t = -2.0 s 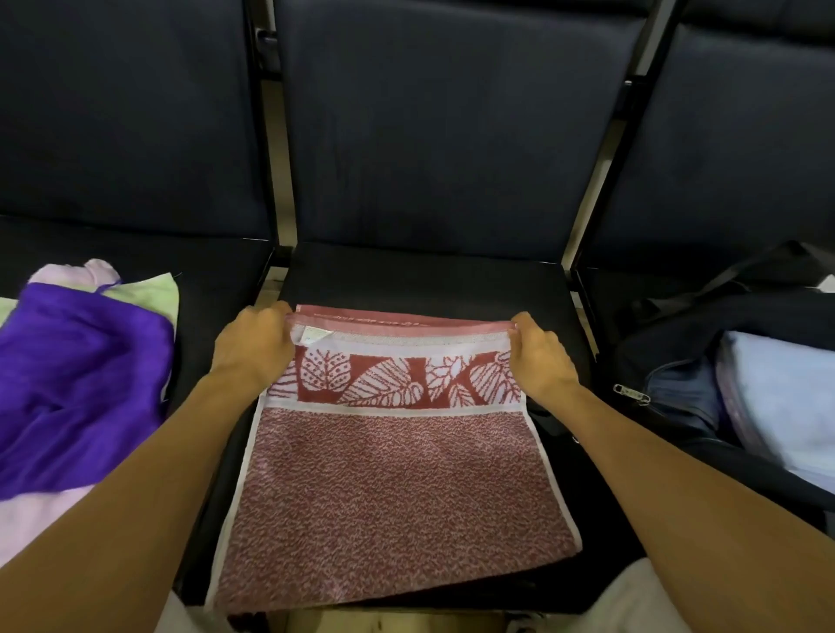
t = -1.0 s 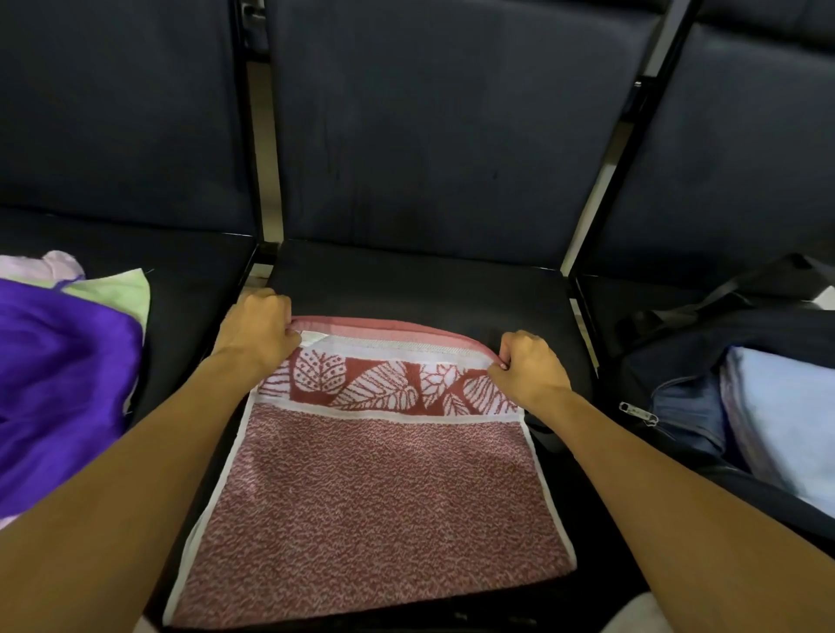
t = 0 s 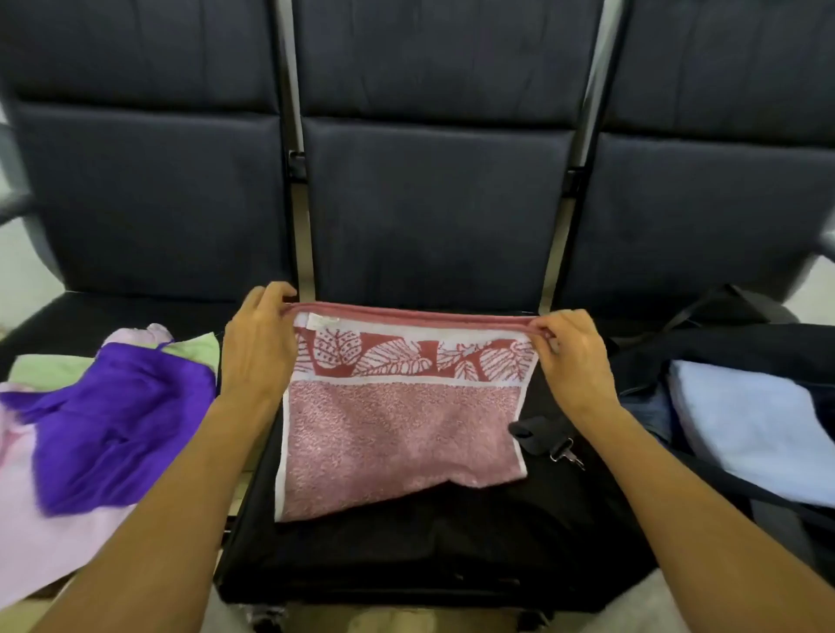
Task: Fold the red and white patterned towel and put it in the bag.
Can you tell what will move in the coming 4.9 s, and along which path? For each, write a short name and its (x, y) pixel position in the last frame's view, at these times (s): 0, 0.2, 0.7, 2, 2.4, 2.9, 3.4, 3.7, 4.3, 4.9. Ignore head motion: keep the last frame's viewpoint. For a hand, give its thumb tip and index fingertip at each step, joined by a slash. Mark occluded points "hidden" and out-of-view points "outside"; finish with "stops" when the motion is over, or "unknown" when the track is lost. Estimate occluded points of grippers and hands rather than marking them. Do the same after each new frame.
red and white patterned towel: (404, 402) (429, 366) (409, 353) (406, 408) (405, 396) (412, 426) (414, 428) (423, 429) (432, 425) (431, 396)
left hand: (289, 312)/(293, 298) (276, 309)/(290, 296) (245, 299)/(251, 273) (272, 318)/(286, 325) (308, 304)/(309, 314) (395, 315)/(400, 316) (413, 316)/(424, 305) (419, 313)/(435, 299) (430, 341)/(445, 300) (393, 352)/(391, 332)
right hand: (534, 334)/(533, 326) (581, 304)/(577, 286) (570, 303)/(566, 292) (541, 313)/(521, 328) (505, 302)/(497, 319) (420, 328)/(423, 335) (419, 334)/(419, 331) (428, 325)/(429, 321) (443, 331)/(450, 322) (493, 321)/(500, 316)

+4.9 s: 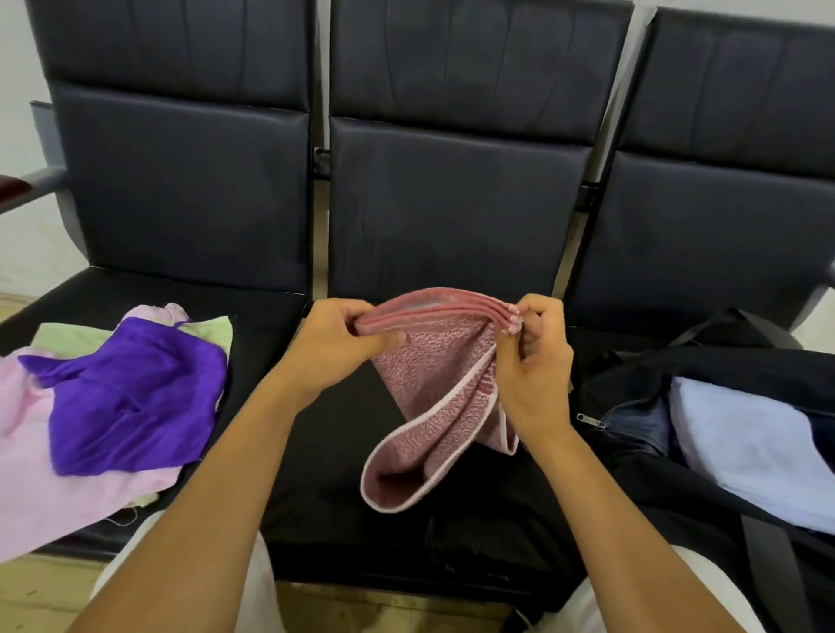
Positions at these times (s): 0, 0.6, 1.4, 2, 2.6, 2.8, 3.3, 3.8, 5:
red and white patterned towel: (437, 385) (435, 406) (458, 421) (421, 415) (463, 428) (446, 430) (419, 399) (397, 419) (415, 390)
left hand: (404, 341)/(403, 322) (411, 308)/(425, 300) (425, 337)/(435, 345) (380, 337)/(398, 332) (399, 344)/(419, 350) (401, 367)/(408, 371) (361, 353)/(380, 325) (337, 369)/(346, 381) (373, 333)/(392, 346)
right hand: (502, 318)/(510, 313) (514, 308)/(511, 301) (504, 323)/(492, 325) (463, 366)/(442, 367) (478, 345)/(462, 358) (469, 376)/(458, 381) (467, 370)/(454, 342) (452, 371)/(435, 355) (470, 350)/(440, 355)

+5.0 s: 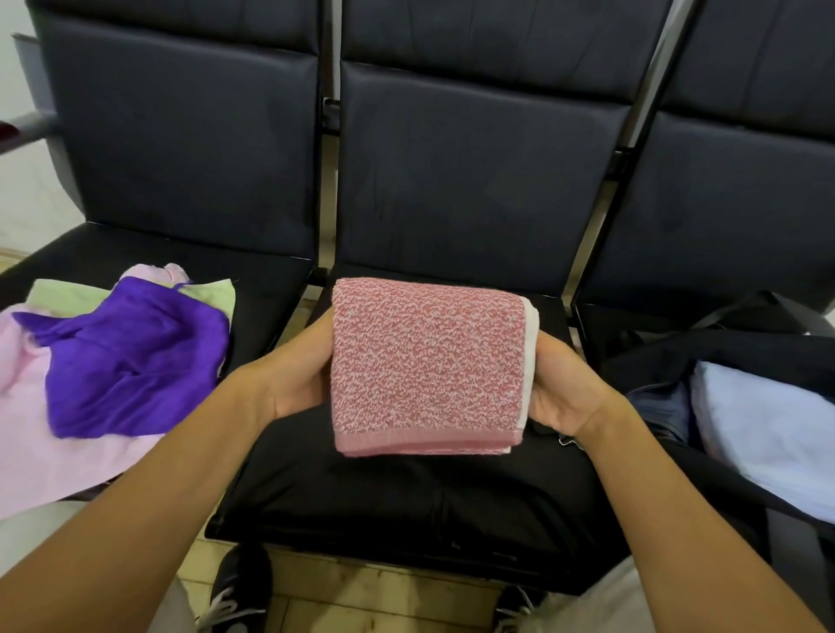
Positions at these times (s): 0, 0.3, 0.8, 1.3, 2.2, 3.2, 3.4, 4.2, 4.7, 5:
red and white patterned towel: (431, 365) (430, 376) (439, 368) (444, 379) (480, 346) (770, 412) (806, 411) (764, 427) (787, 435) (787, 435)
left hand: (388, 302)/(406, 317) (385, 315)/(400, 339) (375, 313)/(399, 325) (409, 345)/(419, 354) (453, 378)/(456, 318) (769, 423)/(750, 339) (802, 425)/(798, 341) (763, 431)/(750, 387) (715, 374)/(696, 384) (569, 333)/(555, 365)
right hand: (491, 325)/(458, 329) (479, 343)/(459, 333) (495, 324)/(473, 301) (511, 328)/(478, 334) (534, 315)/(521, 305) outside outside (780, 417)/(793, 391) (744, 367)/(725, 372) (598, 336)/(609, 374)

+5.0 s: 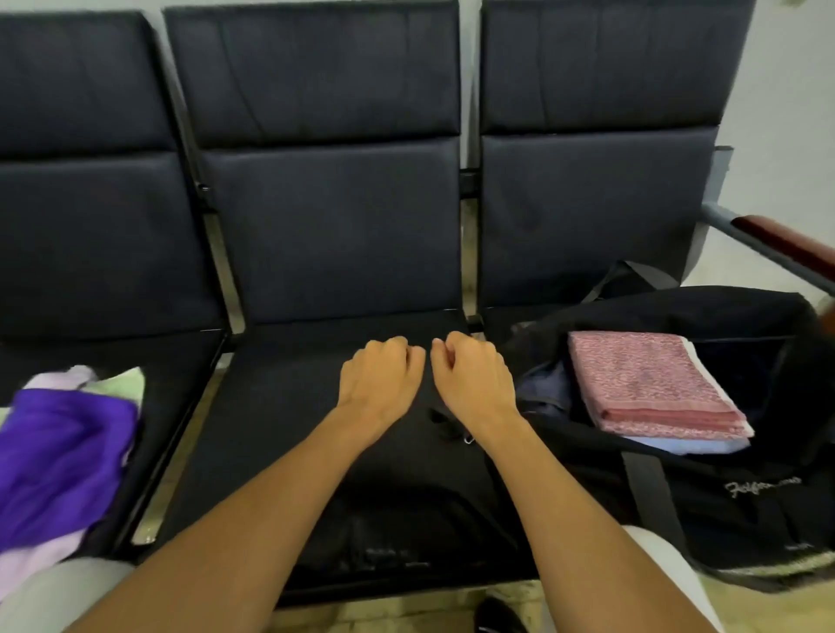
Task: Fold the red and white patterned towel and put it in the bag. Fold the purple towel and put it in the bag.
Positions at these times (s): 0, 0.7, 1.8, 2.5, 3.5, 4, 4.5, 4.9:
purple towel: (55, 463) (55, 463) (36, 454) (345, 449) (351, 399) (342, 406) (340, 396) (335, 386)
left hand: (412, 341)/(405, 372) (103, 492)/(86, 484) (101, 417)/(111, 420) (348, 398)/(353, 385) (229, 358)/(244, 364) (211, 358)/(219, 360) (206, 348)/(220, 359) (203, 348)/(215, 360)
right hand: (438, 338)/(450, 368) (117, 457)/(129, 467) (110, 439)/(112, 438) (347, 375)/(335, 380) (384, 324)/(381, 322) (402, 330)/(409, 325) (410, 322)/(398, 331) (414, 323)/(406, 342)

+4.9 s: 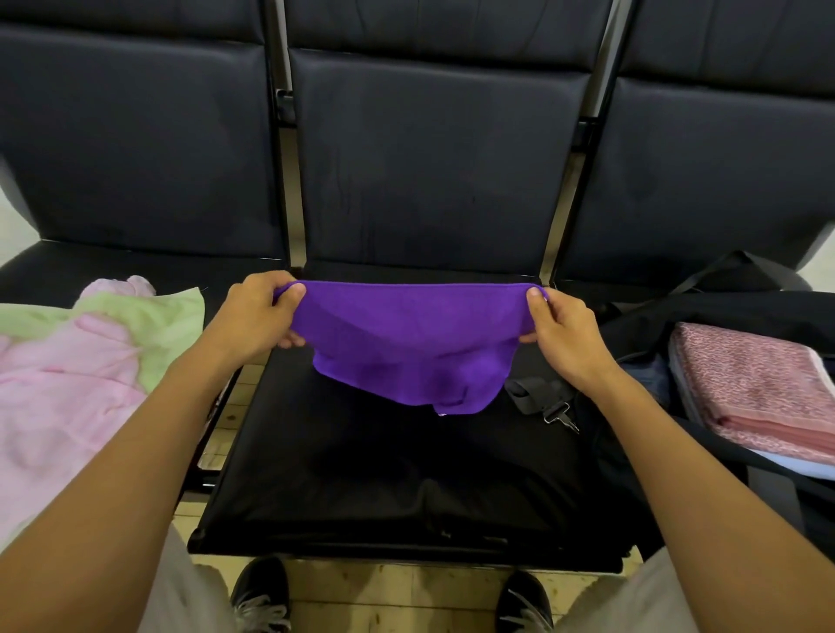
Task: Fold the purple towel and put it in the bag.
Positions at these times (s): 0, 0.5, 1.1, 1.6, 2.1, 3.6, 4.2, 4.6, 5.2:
purple towel: (415, 342) (400, 394) (394, 298) (379, 404) (372, 429) (374, 389) stops
left hand: (299, 282)/(307, 296) (295, 328)/(304, 343) (287, 313)/(296, 318) (281, 453)/(274, 467) (254, 462)/(248, 486) (281, 332)/(285, 332) (283, 333)/(285, 335) (298, 340)/(300, 343) (297, 343)/(297, 339)
right hand: (533, 289)/(513, 308) (507, 313)/(501, 344) (507, 305)/(501, 330) (489, 443)/(487, 449) (487, 451)/(485, 463) (470, 345)/(475, 349) (462, 347)/(464, 343) (457, 350)/(457, 349) (453, 340)/(452, 338)

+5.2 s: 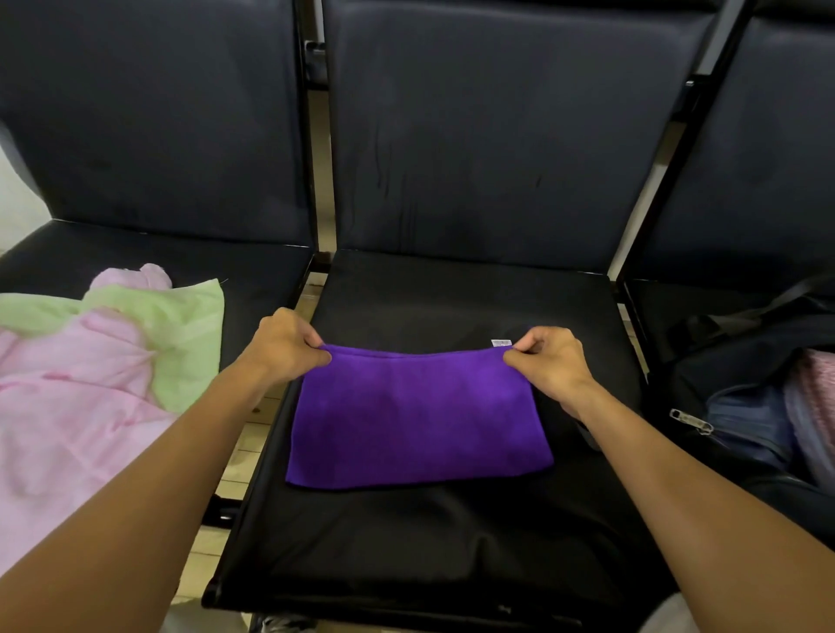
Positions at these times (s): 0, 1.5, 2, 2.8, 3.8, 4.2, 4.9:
purple towel: (417, 418) (482, 426) (474, 388) (470, 366) (479, 364) (477, 369) (490, 430)
left hand: (326, 354)/(327, 350) (339, 334)/(339, 324) (346, 303)/(347, 293) (324, 300)/(329, 297) (333, 294)/(353, 307) (355, 303)/(380, 301) (475, 372)/(500, 353)
right hand: (509, 357)/(508, 354) (635, 352)/(649, 344) (628, 344)/(612, 326) (632, 326)/(604, 346) (646, 311)/(613, 330) (624, 316)/(593, 323) (510, 375)/(491, 355)

